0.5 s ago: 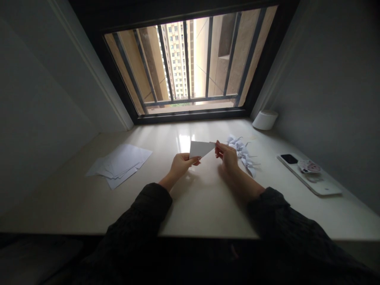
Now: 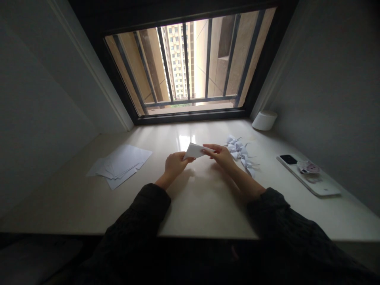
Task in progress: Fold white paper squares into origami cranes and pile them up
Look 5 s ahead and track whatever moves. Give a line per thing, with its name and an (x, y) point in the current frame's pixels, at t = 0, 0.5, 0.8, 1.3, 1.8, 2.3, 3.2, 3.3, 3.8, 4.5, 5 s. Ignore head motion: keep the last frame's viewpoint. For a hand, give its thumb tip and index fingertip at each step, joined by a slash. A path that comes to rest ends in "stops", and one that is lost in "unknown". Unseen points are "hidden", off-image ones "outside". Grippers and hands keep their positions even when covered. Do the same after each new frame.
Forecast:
white origami paper square: (195, 150) (198, 143) (196, 144) (195, 147) (193, 148) (193, 148) (192, 151) (193, 151) (192, 152) (194, 145) (200, 143)
left hand: (194, 158)/(192, 160) (191, 152)/(183, 142) (196, 154)/(196, 155) (186, 147)/(186, 148) (179, 143)/(180, 146) (175, 145)/(178, 147) (188, 149)/(187, 143) (187, 149)/(187, 144) (186, 148)/(186, 149) (180, 145)/(180, 147) (189, 148)/(187, 148)
right hand: (204, 151)/(203, 146) (201, 153)/(200, 157) (198, 155)/(197, 159) (196, 158)/(197, 163) (195, 159)/(196, 164) (195, 159)/(196, 164) (197, 157)/(197, 163) (198, 156)/(197, 163) (197, 160)/(198, 141) (204, 149)/(201, 152) (208, 145)/(206, 149)

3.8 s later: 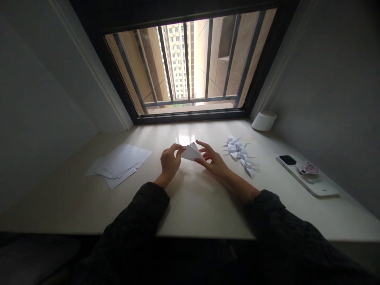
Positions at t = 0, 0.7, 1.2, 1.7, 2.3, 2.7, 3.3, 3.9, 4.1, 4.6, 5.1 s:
white origami paper square: (191, 152) (193, 145) (200, 144) (196, 143) (197, 146) (195, 153) stops
left hand: (185, 149)/(185, 149) (179, 146)/(180, 147) (188, 149)/(186, 148) (186, 149)/(183, 154) (191, 151)/(183, 143) (191, 151)/(187, 142) (194, 154)/(193, 146) (193, 154)/(192, 147) (194, 155)/(193, 149) (193, 153)/(191, 146) (192, 151)/(189, 145)
right hand: (196, 161)/(197, 142) (203, 149)/(200, 153) (207, 145)/(205, 149) (208, 146)/(207, 148) (208, 146)/(212, 144) (202, 152)/(203, 146) (201, 153)/(201, 148) (201, 152)/(201, 148) (203, 151)/(202, 148) (195, 157)/(195, 160) (198, 155)/(197, 159)

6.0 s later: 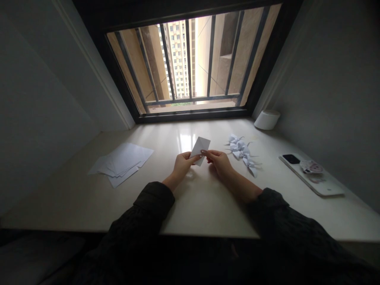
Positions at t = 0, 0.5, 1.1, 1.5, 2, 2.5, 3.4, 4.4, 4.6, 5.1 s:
left hand: (201, 155)/(201, 156) (204, 160)/(204, 160) (204, 160)/(202, 160) (201, 158)/(197, 161) (195, 152)/(193, 149) (195, 151)/(195, 154) (183, 144)/(186, 149) (173, 142)/(178, 144) (184, 144)/(183, 140) (188, 148)/(186, 142)
right hand: (203, 151)/(203, 155) (209, 147)/(209, 150) (213, 144)/(213, 150) (205, 149)/(208, 153) (201, 156)/(203, 159) (199, 156)/(200, 160) (197, 156)/(198, 160) (199, 154)/(200, 158) stops

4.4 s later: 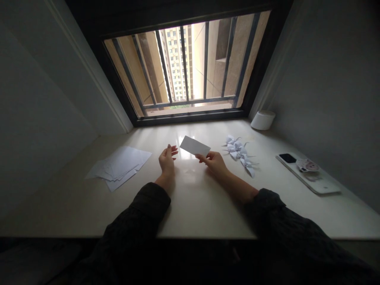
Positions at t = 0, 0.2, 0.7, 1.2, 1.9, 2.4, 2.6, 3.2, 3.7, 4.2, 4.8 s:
white origami paper square: (195, 146) (196, 147) (196, 147) (195, 149) (196, 149) (197, 161) (196, 159) (199, 150) (195, 152) (194, 154) (196, 156)
left hand: (170, 145)/(176, 147) (181, 146)/(181, 142) (186, 150)/(183, 144) (185, 149)/(183, 151) (188, 153)/(186, 155) (190, 152)/(191, 157) (187, 150)/(189, 149) (192, 155)/(188, 142) (186, 153)/(186, 149) (185, 152)/(185, 151) (194, 154)/(196, 156)
right hand: (197, 156)/(198, 160) (197, 156)/(200, 160) (198, 155)/(200, 159) (199, 155)/(199, 159) (201, 151)/(200, 153) (201, 153)/(200, 145) (202, 154)/(201, 147) (208, 147)/(208, 142) (203, 152)/(205, 147) (202, 151)/(204, 150) (200, 153)/(201, 144)

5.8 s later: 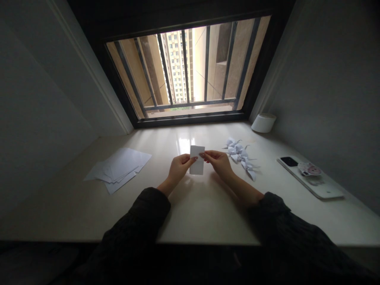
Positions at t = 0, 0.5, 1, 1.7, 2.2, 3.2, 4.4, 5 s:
white origami paper square: (197, 159) (200, 161) (197, 156) (197, 158) (199, 160) (197, 152) (194, 148) (196, 151)
left hand: (197, 158)/(198, 159) (198, 160)/(199, 163) (195, 156)/(195, 159) (199, 163)/(198, 167) (200, 165)/(199, 169) (193, 157)/(193, 159) stops
right hand: (202, 154)/(201, 154) (203, 153)/(202, 152) (201, 156)/(200, 157) (203, 154)/(203, 159) (203, 155)/(204, 158) (202, 153)/(208, 142) (207, 150)/(206, 152) (202, 155)/(202, 157)

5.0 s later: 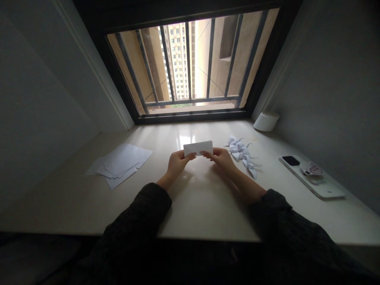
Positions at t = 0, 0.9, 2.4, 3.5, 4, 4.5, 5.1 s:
white origami paper square: (198, 148) (199, 146) (200, 146) (199, 152) (201, 156) (205, 159) (200, 151)
left hand: (195, 154)/(195, 153) (192, 150)/(191, 152) (191, 149)/(195, 155) (192, 151)/(194, 155) (193, 152)/(193, 146) (197, 156)/(191, 163) (195, 153)/(194, 158)
right hand: (203, 153)/(204, 154) (201, 152)/(202, 158) (204, 151)/(205, 156) (201, 154)/(206, 152) (203, 154)/(202, 156) (208, 147)/(208, 147) (211, 147)/(211, 139)

